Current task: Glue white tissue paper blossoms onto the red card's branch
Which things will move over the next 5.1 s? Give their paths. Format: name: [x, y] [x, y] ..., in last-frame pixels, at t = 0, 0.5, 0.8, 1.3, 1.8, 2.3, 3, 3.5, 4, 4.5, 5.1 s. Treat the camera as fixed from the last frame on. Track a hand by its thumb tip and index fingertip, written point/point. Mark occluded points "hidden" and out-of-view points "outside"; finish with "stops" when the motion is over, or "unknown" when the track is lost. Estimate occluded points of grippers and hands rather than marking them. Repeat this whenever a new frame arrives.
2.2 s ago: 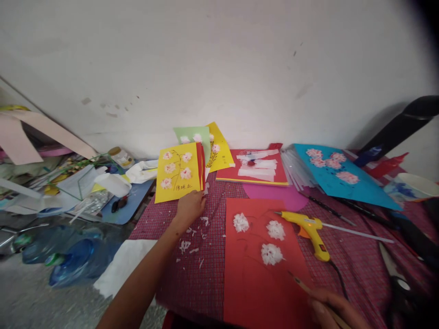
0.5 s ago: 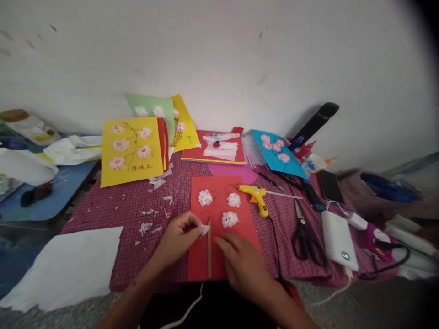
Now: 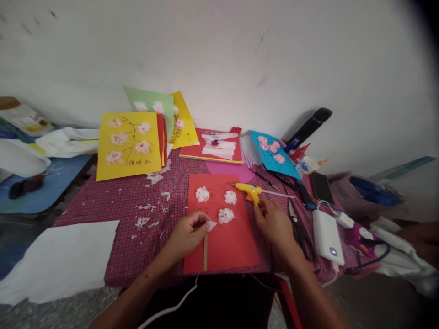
yellow hot glue gun: [252, 192] [279, 191] [300, 225] [263, 242] [253, 239] [251, 237] [252, 235] [251, 235] [260, 236] [263, 231] [267, 222]
right hand: [257, 208]/[257, 204] [271, 205]/[271, 203] [289, 236]/[281, 224] [257, 246]/[252, 245] [250, 242]/[251, 247] [250, 242]/[252, 250] [250, 239]/[253, 246] [251, 240]/[254, 246] [255, 238]/[255, 242] [256, 236]/[257, 241] [258, 229]/[258, 233]

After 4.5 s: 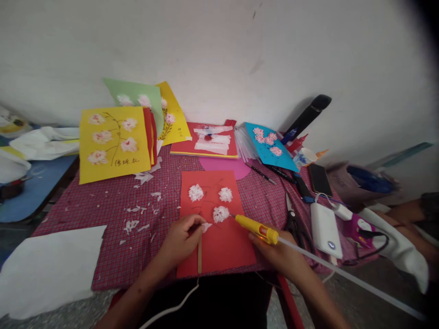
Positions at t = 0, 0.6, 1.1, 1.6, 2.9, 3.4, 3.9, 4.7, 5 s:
thin wooden stick tool: [200, 251] [200, 251] [200, 251] [200, 251] [235, 254] [234, 262] [239, 243] [253, 253] [253, 246]
yellow hot glue gun: [259, 229] [264, 220] [264, 213] hidden [260, 207] stops
small piece of white tissue paper: [206, 226] [206, 227] [206, 227] [202, 222] [203, 223] [210, 226] [214, 236] [226, 241] [230, 227]
left hand: [203, 226]/[206, 227] [204, 226]/[206, 228] [204, 226]/[206, 229] [200, 223]/[202, 224] [204, 223]/[205, 221] [210, 227]/[211, 225] [214, 240]/[216, 237] [225, 240]/[228, 244] [226, 226]/[227, 230]
right hand: [253, 235]/[253, 239] [255, 227]/[255, 231] [259, 217]/[260, 229] unknown

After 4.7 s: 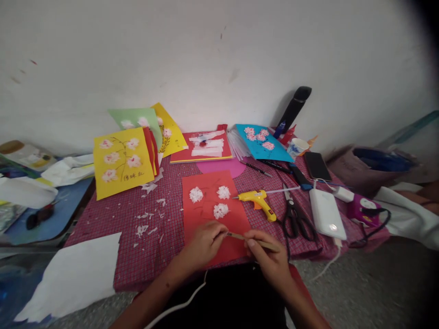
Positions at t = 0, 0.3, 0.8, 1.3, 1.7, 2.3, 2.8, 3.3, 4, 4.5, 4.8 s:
thin wooden stick tool: [250, 240] [250, 234] [247, 229] [244, 227] [241, 223] [243, 216] [243, 217] [243, 220] [244, 220] [250, 222] [261, 230]
small piece of white tissue paper: [226, 234] [228, 221] [226, 216] [225, 215] [224, 213] hidden hidden hidden hidden hidden hidden
left hand: [225, 233]/[228, 237] [225, 220]/[228, 225] [221, 221]/[227, 209] [220, 222]/[225, 207] [220, 222]/[224, 207] [221, 222]/[223, 207] [221, 222]/[223, 208] [222, 225]/[224, 224] [222, 223]/[224, 219] [223, 222]/[225, 220] [216, 221]/[219, 222]
right hand: [249, 239]/[245, 236] [244, 234]/[239, 230] [241, 230]/[236, 226] [238, 229]/[233, 225] [234, 222]/[228, 223] [236, 216]/[234, 219] [238, 217]/[236, 220] [236, 220]/[234, 221] [238, 220]/[235, 222] [245, 222]/[243, 224] [256, 229]/[254, 228]

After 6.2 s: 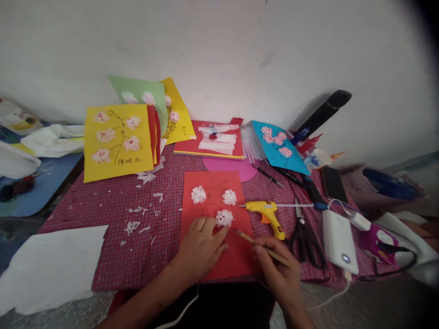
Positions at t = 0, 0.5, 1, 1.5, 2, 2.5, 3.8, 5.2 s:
thin wooden stick tool: [262, 249] [254, 242] [255, 242] [258, 247] [263, 249] [243, 233] [244, 236] [244, 238]
left hand: [224, 244]/[228, 227] [228, 246]/[230, 232] [225, 242]/[226, 228] [217, 247]/[220, 238] [209, 245]/[212, 242] stops
right hand: [256, 246]/[253, 246] [249, 242]/[246, 238] [251, 243]/[248, 240] [252, 247]/[249, 243] [257, 249]/[254, 244] [239, 234]/[234, 232] [239, 235]/[235, 235] [234, 234]/[231, 232]

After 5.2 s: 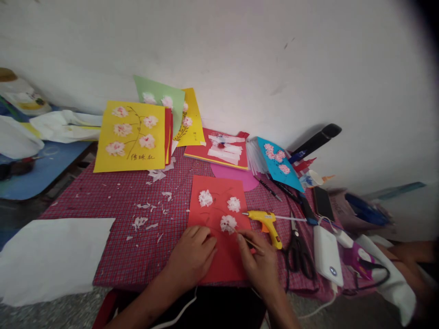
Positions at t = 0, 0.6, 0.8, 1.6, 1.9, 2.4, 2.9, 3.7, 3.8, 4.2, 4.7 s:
thin wooden stick tool: [250, 242] [250, 243] [249, 241] [252, 226] [248, 230] [249, 231] [245, 235] [249, 230] [249, 229] [249, 232] [254, 237]
left hand: [214, 248]/[216, 246] [213, 248]/[215, 246] [213, 248]/[216, 246] [213, 247]/[216, 245] [213, 248]/[216, 245] [216, 235]/[222, 231] [216, 233]/[220, 230] [219, 232]/[226, 224] stops
right hand: [241, 238]/[237, 235] [241, 240]/[236, 237] [241, 237]/[236, 234] [249, 224]/[245, 225] [246, 229]/[242, 231] [243, 228]/[239, 227] [239, 233]/[234, 229] [243, 227]/[238, 226] [244, 227]/[238, 226] [244, 229]/[239, 228] [252, 241]/[247, 237]

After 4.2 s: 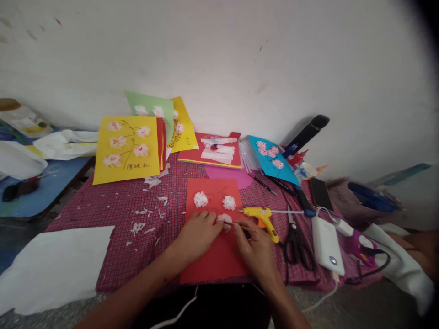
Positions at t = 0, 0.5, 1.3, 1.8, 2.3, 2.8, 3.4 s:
thin wooden stick tool: [243, 228] [247, 232] [239, 261] [238, 255] [249, 227] [243, 225] [241, 223]
right hand: [238, 226]/[233, 225] [245, 236]/[240, 232] [251, 241]/[244, 235] [246, 260]/[244, 262] [250, 235]/[244, 225] [241, 224]/[234, 226] [238, 224]/[232, 222]

